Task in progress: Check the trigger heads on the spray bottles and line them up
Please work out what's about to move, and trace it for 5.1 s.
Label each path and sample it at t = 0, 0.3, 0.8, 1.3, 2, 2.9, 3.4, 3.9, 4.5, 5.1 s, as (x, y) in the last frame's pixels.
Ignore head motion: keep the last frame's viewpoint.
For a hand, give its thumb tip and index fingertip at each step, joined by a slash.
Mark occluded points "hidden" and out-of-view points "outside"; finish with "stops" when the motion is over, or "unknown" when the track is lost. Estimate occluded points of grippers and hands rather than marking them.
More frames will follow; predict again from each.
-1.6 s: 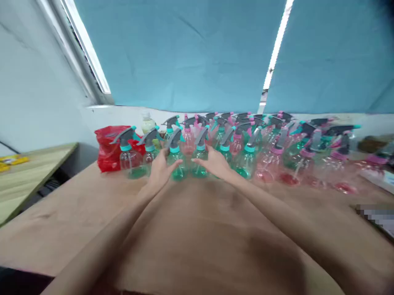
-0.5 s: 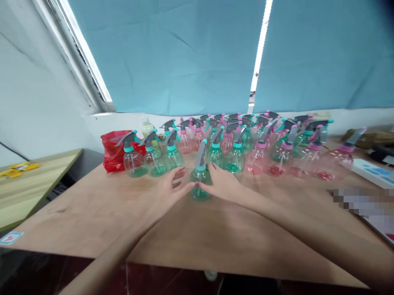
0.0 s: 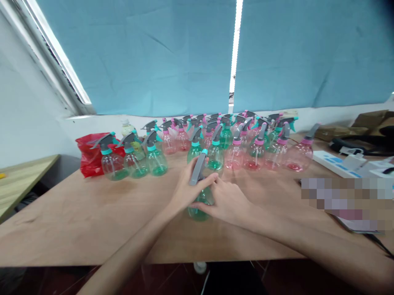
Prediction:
green spray bottle with grey trigger head: (199, 193) (210, 190) (216, 183) (217, 178) stops
left hand: (215, 174)/(208, 158) (216, 172)/(221, 162) (220, 169)/(226, 158) (223, 166)/(229, 158) (222, 166)/(225, 166) (222, 167)/(226, 163) (223, 166)/(227, 159) (223, 165)/(226, 160) (224, 166)/(227, 158) (221, 167)/(225, 162)
right hand: (193, 202)/(199, 180) (215, 206)/(214, 184) (233, 187)/(228, 181) (228, 186)/(223, 177) stops

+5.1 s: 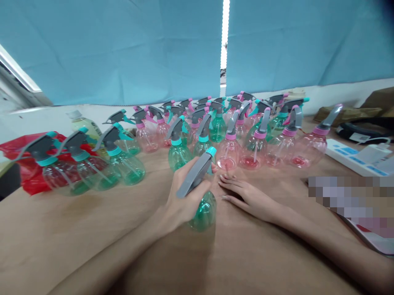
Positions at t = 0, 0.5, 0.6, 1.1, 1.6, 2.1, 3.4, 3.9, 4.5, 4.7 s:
left hand: (208, 181)/(214, 173) (208, 181)/(212, 178) (207, 181)/(212, 176) (208, 179)/(215, 163) (209, 178)/(215, 161) (210, 178)/(216, 162) (209, 182)/(215, 175) (211, 183)/(214, 179) (212, 182)/(210, 183) (213, 181)/(209, 182)

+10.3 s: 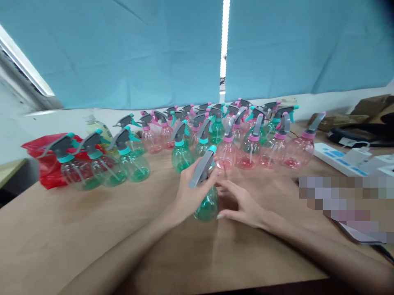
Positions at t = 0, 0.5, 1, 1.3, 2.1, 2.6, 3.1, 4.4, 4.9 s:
green spray bottle with grey trigger head: (204, 191) (189, 193) (158, 173) (158, 163) (157, 156) stops
green spray bottle with grey trigger head: (182, 152) (182, 152) (182, 152) (182, 152) (182, 152) (181, 155) (182, 166) (195, 198) (197, 196)
left hand: (217, 172)/(216, 162) (195, 187)/(194, 176) (132, 188)/(136, 186) (142, 192)/(145, 190) (145, 192)/(147, 191) (149, 193)/(149, 193) (161, 188)/(160, 186) (204, 179)/(210, 174) (202, 180)/(208, 180)
right hand: (217, 217)/(213, 181) (184, 218)/(189, 183) (152, 186)/(164, 164) (155, 171)/(161, 154) (177, 158)/(185, 148) (174, 157)/(186, 145) (175, 173)/(186, 157) (219, 198)/(216, 184) (218, 195)/(214, 183)

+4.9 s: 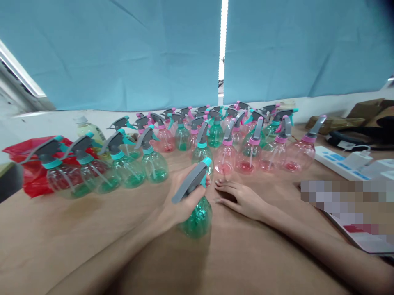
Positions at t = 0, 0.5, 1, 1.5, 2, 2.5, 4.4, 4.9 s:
left hand: (202, 188)/(207, 188) (204, 186)/(213, 170) (207, 183)/(212, 168) (204, 184)/(209, 177) (204, 185)/(209, 181) stops

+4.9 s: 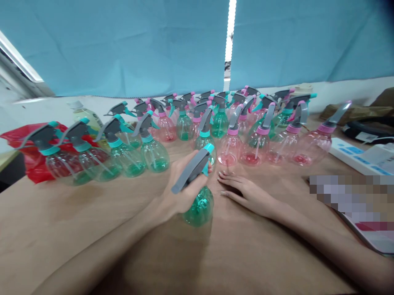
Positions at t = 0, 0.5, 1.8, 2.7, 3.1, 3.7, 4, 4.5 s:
left hand: (205, 176)/(210, 174) (205, 175)/(209, 171) (204, 174)/(207, 170) (202, 174)/(206, 172) (204, 172)/(205, 170) (205, 171)/(208, 165) (206, 171)/(210, 161) (206, 170)/(207, 167)

